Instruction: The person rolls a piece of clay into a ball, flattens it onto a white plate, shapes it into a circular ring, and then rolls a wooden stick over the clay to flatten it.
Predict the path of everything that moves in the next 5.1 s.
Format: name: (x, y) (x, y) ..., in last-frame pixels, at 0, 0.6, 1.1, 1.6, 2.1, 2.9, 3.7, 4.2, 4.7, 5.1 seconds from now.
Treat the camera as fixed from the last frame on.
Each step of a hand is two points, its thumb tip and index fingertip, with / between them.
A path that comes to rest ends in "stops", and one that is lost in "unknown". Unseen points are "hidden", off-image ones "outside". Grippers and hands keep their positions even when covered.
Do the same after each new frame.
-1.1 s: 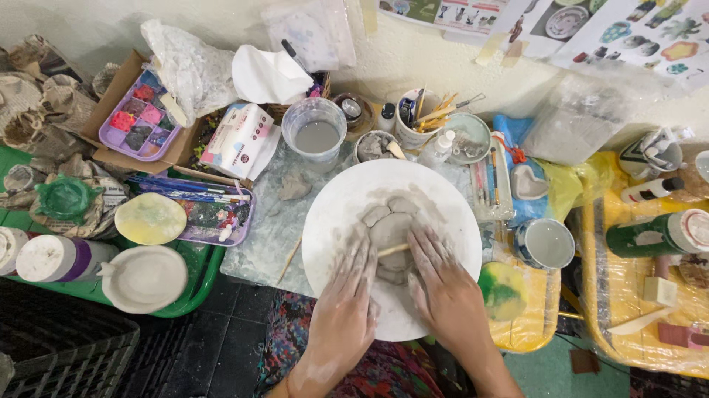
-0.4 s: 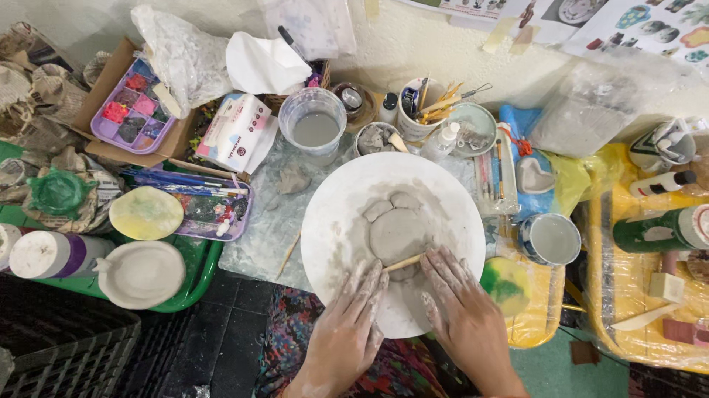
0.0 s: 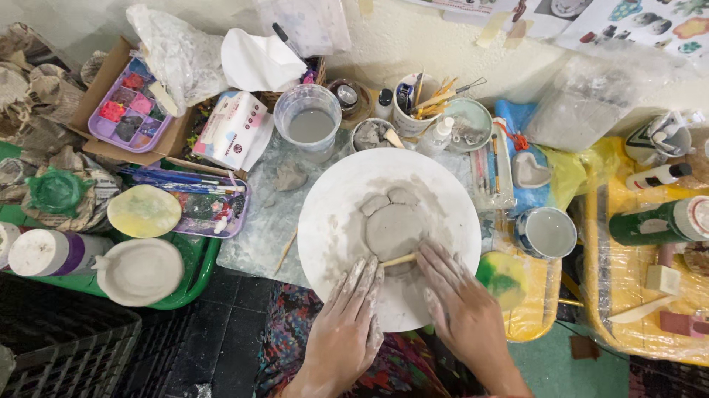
thin wooden rolling stick: (398, 260) (395, 258) (395, 248) (395, 250) (398, 247) (397, 239) (388, 249) (382, 229) (379, 213) (378, 224)
left hand: (377, 317)/(376, 270) (379, 303)/(372, 256) (382, 298)/(373, 245) (381, 300)/(373, 246) (384, 294)/(376, 241) (379, 281)/(373, 228) (376, 309)/(369, 255) (373, 272)/(362, 220) (377, 253)/(357, 201) (378, 283)/(359, 230)
right hand: (426, 290)/(420, 251) (416, 296)/(419, 251) (412, 284)/(418, 237) (409, 284)/(417, 238) (419, 292)/(423, 237) (415, 285)/(422, 223) (407, 308)/(411, 246) (394, 259)/(400, 200) (384, 236)/(394, 174) (390, 264)/(397, 201)

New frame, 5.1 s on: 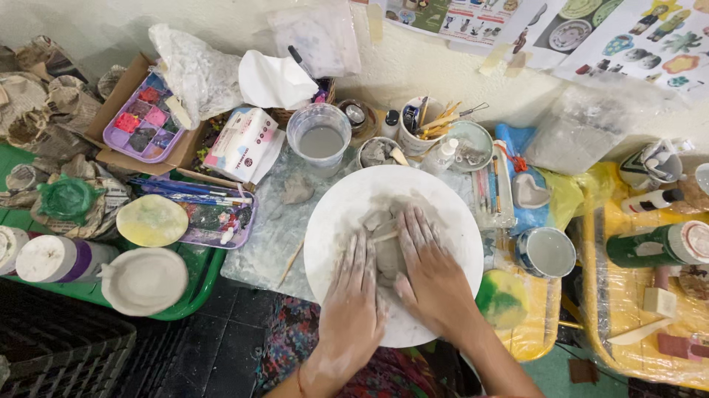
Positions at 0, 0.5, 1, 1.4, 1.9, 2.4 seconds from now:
thin wooden rolling stick: (384, 238) (382, 234) (381, 232) (383, 228) (381, 213) (408, 219)
left hand: (383, 296)/(366, 243) (383, 293)/(363, 239) (381, 286)/(363, 234) (383, 289)/(366, 234) (381, 256)/(363, 208) (394, 263)/(391, 212)
right hand: (395, 277)/(404, 216) (396, 273)/(398, 208) (394, 268)/(395, 205) (395, 268)/(397, 203) (391, 234)/(392, 176) (419, 263)/(428, 202)

